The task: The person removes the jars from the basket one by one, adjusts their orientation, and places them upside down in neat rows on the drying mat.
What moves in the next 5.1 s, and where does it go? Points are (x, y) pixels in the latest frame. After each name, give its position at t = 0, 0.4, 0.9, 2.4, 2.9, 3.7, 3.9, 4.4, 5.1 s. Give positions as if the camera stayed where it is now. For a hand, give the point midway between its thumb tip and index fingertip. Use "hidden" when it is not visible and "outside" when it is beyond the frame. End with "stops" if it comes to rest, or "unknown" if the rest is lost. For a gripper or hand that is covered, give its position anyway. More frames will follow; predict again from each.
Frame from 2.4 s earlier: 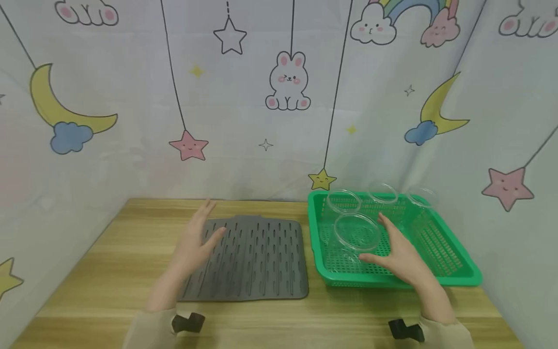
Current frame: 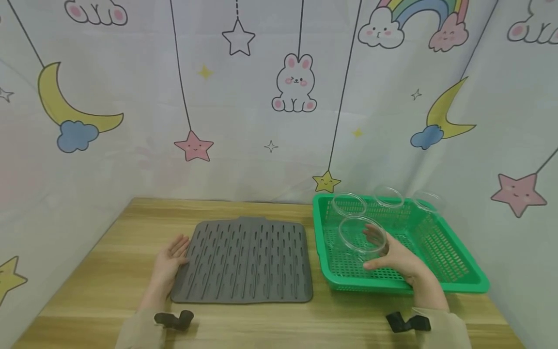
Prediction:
wide clear plastic jar: (358, 248) (361, 242) (364, 230) (267, 221) (255, 232) (252, 234) (249, 229) (239, 218) (241, 218)
left hand: (182, 246) (182, 246) (181, 239) (213, 210) (222, 219) (225, 225) (221, 222) (209, 214) (212, 214)
right hand: (358, 242) (364, 235) (367, 220) (252, 216) (237, 230) (232, 234) (238, 225) (272, 208) (266, 216)

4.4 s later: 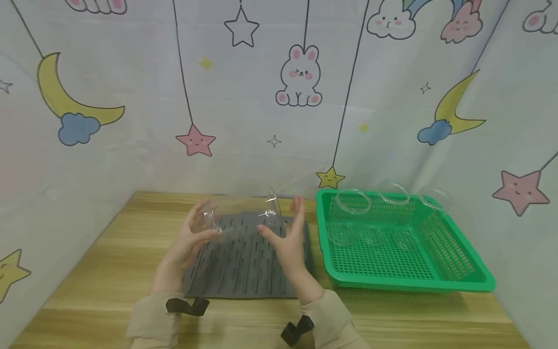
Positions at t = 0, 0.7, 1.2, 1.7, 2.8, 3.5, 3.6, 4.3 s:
wide clear plastic jar: (243, 217) (245, 217) (248, 219) (245, 218) (236, 210) (219, 217) stops
left hand: (212, 213) (215, 213) (218, 215) (214, 214) (185, 222) (185, 236) stops
right hand: (277, 207) (271, 214) (269, 214) (265, 209) (247, 199) (223, 204) stops

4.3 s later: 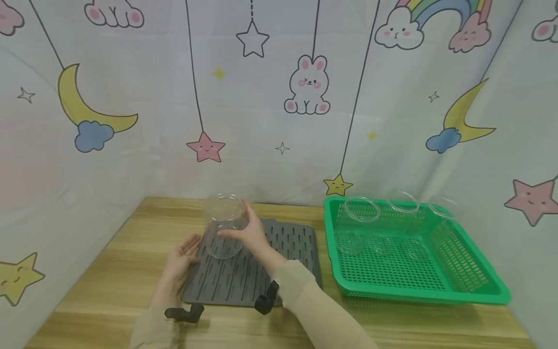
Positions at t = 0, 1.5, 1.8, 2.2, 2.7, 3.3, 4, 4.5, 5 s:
right hand: (228, 212) (230, 207) (247, 203) (281, 203) (360, 195) (437, 199) (436, 213) (428, 214) (424, 214)

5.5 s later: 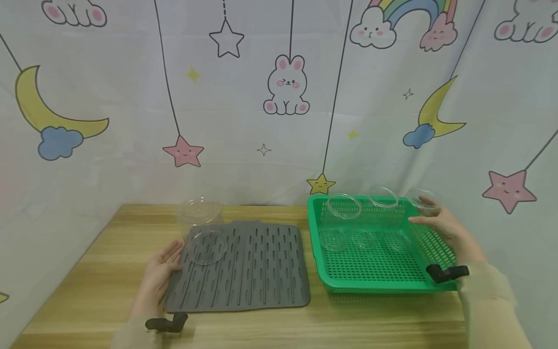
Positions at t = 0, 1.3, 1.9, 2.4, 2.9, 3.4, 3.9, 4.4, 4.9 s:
tall slim clear plastic jar: (411, 221) (427, 199) (371, 191) (316, 220) (302, 232) (297, 233) (295, 232) (295, 228) (287, 216)
left hand: (175, 252) (160, 216) (198, 201) (234, 217) (254, 223) (262, 226) (261, 227) (259, 224) (250, 217)
right hand: (405, 207) (410, 180) (356, 189) (285, 216) (266, 230) (264, 233) (264, 232) (270, 229) (324, 205)

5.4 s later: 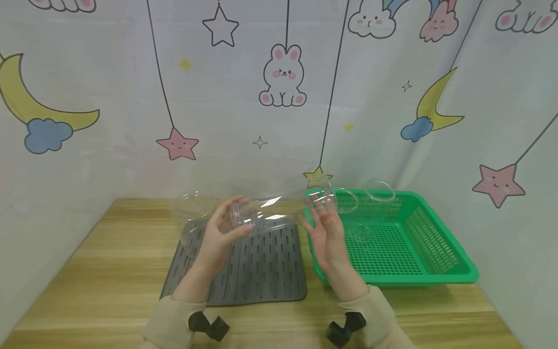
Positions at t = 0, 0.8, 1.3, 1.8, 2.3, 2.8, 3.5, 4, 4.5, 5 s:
tall slim clear plastic jar: (283, 208) (287, 210) (281, 209) (276, 210) (259, 206) (246, 213) (241, 215) (239, 217) stops
left hand: (244, 211) (248, 214) (242, 214) (205, 204) (165, 201) (160, 219) (168, 236) (171, 239) stops
right hand: (315, 196) (312, 196) (308, 192) (297, 185) (262, 184) (247, 192) (239, 196) (238, 199) (234, 199) (233, 200)

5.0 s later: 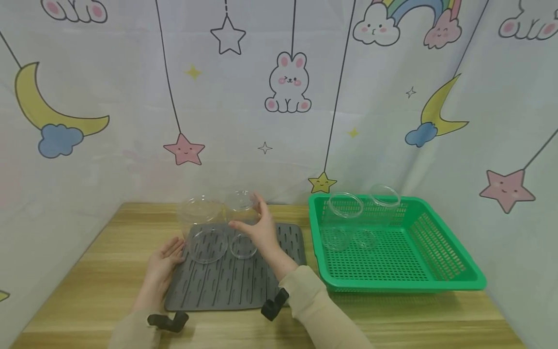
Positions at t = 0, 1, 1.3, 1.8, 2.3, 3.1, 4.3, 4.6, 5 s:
tall slim clear plastic jar: (376, 217) (376, 217) (376, 217) (376, 217) (376, 217) (374, 218) (377, 216) (384, 215) (389, 207)
right hand: (239, 205) (248, 209) (257, 213) (305, 214) (368, 199) (380, 206) (373, 203) (379, 200) (383, 192)

